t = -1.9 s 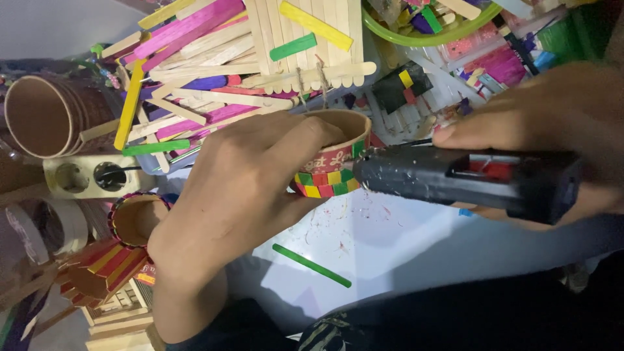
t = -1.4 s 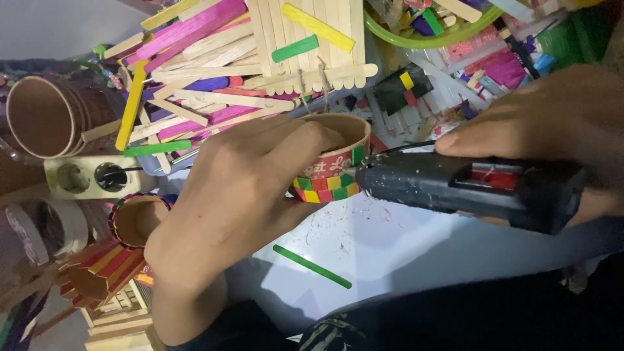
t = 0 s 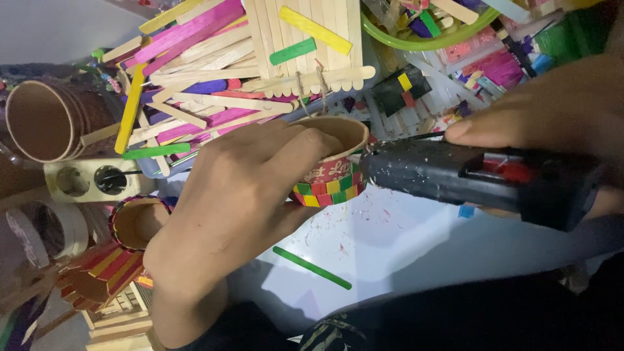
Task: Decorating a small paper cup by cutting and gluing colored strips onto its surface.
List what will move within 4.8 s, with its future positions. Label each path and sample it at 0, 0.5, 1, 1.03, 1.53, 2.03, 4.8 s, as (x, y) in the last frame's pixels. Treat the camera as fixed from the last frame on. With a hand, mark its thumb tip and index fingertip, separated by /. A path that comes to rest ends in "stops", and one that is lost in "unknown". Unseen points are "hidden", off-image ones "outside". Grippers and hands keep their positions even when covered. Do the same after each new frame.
black hot glue gun: (478, 179) (466, 193) (464, 194) (464, 195) (477, 180) (474, 180) hidden
left hand: (286, 177)/(334, 152) (303, 170)/(337, 152) (314, 171)/(344, 147) (310, 170)/(344, 147) (280, 181)/(344, 146) (289, 180)/(350, 145) (314, 188)/(326, 160)
right hand: (534, 233)/(442, 141) (519, 231)/(441, 146) (507, 229)/(442, 150) (512, 227)/(442, 149) (470, 157)/(457, 143) (484, 219)/(437, 146) unknown

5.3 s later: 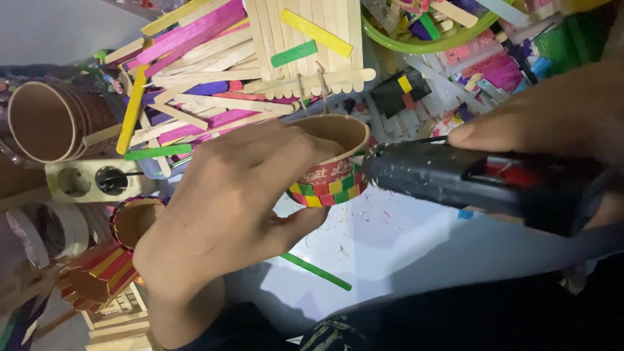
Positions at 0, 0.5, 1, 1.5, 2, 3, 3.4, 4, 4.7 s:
paper cup with checkered colored tiles: (330, 161) (272, 137) (296, 121) (357, 124) (356, 123) (349, 107) (326, 105) (364, 118) (332, 127)
black hot glue gun: (484, 181) (424, 202) (362, 223) (386, 218) stops
left hand: (315, 193)/(326, 161) (271, 167)/(257, 122) (323, 177)/(282, 132) (372, 146)/(353, 159) (374, 156)/(339, 141) (345, 144)/(331, 131) (345, 129)/(307, 125) (381, 138)/(351, 150) (343, 168)/(300, 149)

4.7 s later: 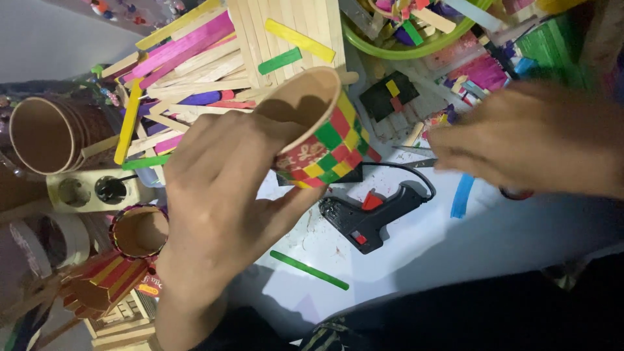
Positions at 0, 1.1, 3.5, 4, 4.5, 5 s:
paper cup with checkered colored tiles: (317, 127) (345, 142) (346, 137) (338, 133) (340, 136) (343, 143)
small yellow stick piece: (392, 88) (392, 88) (392, 88) (397, 104) (402, 120) (407, 136)
small red stick piece: (396, 103) hidden (422, 128) (411, 119) (399, 108) (386, 97)
left hand: (329, 166)/(286, 149) (352, 181)/(322, 154) (333, 169)/(335, 141) (320, 163)/(324, 138) (324, 171)/(324, 142) (336, 182)/(337, 140)
right hand: (454, 171)/(449, 160) (423, 104)/(405, 95) (443, 152)/(429, 124) (420, 81)/(402, 78) (424, 81)/(411, 83) (429, 150)/(418, 133)

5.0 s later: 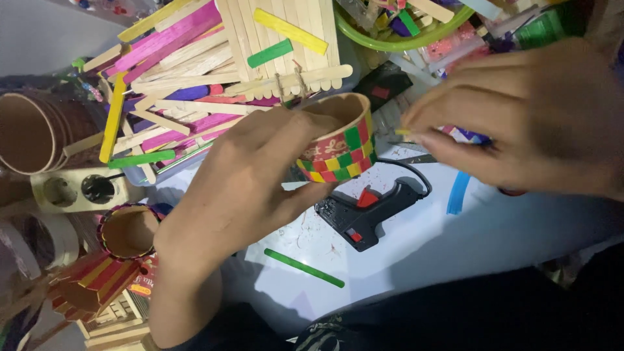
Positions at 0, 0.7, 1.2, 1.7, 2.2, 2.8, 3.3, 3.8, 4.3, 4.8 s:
paper cup with checkered colored tiles: (336, 138) (367, 154) (367, 156) (366, 152) (372, 159) (373, 154) (375, 145) (370, 140) stops
small yellow stick piece: (403, 132) (389, 161) hidden hidden hidden hidden (398, 172) (401, 171) (403, 173) (404, 176)
left hand: (330, 179)/(331, 136) (372, 180)/(361, 166) (361, 180)/(363, 160) (363, 177)/(362, 156) (390, 208)/(380, 161) (371, 170)/(377, 167) (381, 178)/(388, 171) (381, 177)/(384, 165) (385, 177)/(381, 171) (386, 180)/(380, 170)
right hand: (426, 146)/(414, 128) (399, 183)/(387, 166) (395, 174)/(382, 157) (412, 179)/(391, 159) (418, 179)/(389, 159) (416, 182)/(391, 161) (402, 181)/(400, 156) (411, 184)/(400, 162) (404, 178)/(400, 161) (423, 190)/(404, 165)

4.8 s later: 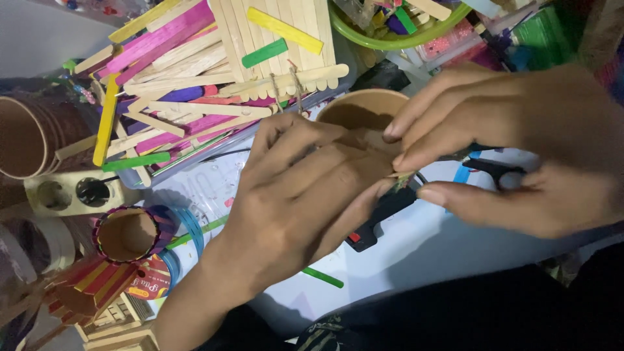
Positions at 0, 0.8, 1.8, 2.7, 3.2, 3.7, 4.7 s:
paper cup with checkered colored tiles: (369, 137) (373, 136) (374, 131) (373, 137) (365, 122) (383, 121) (364, 103)
small yellow stick piece: (402, 176) (399, 165) hidden hidden (381, 143) (384, 147) (374, 133)
left hand: (382, 181)/(376, 171) (384, 172)/(376, 167) (393, 179)/(381, 175) (387, 177)/(380, 173) (371, 159)/(376, 145) (371, 161)/(376, 144) (376, 160)/(361, 119)
right hand: (421, 191)/(402, 165) (423, 165)/(400, 151) (424, 178)/(400, 163) (416, 181)/(385, 151) (401, 163)/(387, 126) (436, 122)/(426, 98) (391, 149)/(384, 119)

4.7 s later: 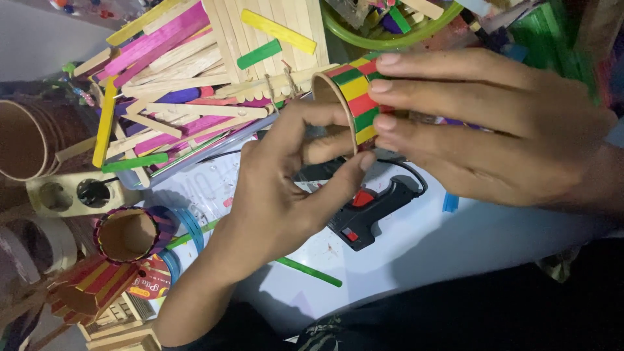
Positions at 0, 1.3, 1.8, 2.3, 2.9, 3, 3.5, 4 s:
paper cup with checkered colored tiles: (356, 105) (359, 92) (369, 98) (371, 120) (367, 106) (362, 96) (365, 132) (376, 152)
small yellow stick piece: (367, 135) (377, 128) (387, 135) (401, 148) (374, 147) (360, 143) (351, 157) (377, 148)
left hand: (369, 162)/(353, 121) (367, 152)/(355, 140) (378, 166)/(334, 177) (394, 183)/(342, 205) (362, 171)/(307, 173) (348, 160)/(295, 167) (349, 170)/(309, 140) (382, 190)/(360, 125)
right hand: (384, 151)/(376, 121) (395, 139)/(390, 111) (404, 152)/(403, 119) (409, 146)/(415, 133) (430, 168)/(421, 152) (463, 153)/(456, 140) (434, 174)/(415, 97) (423, 201)/(384, 110)

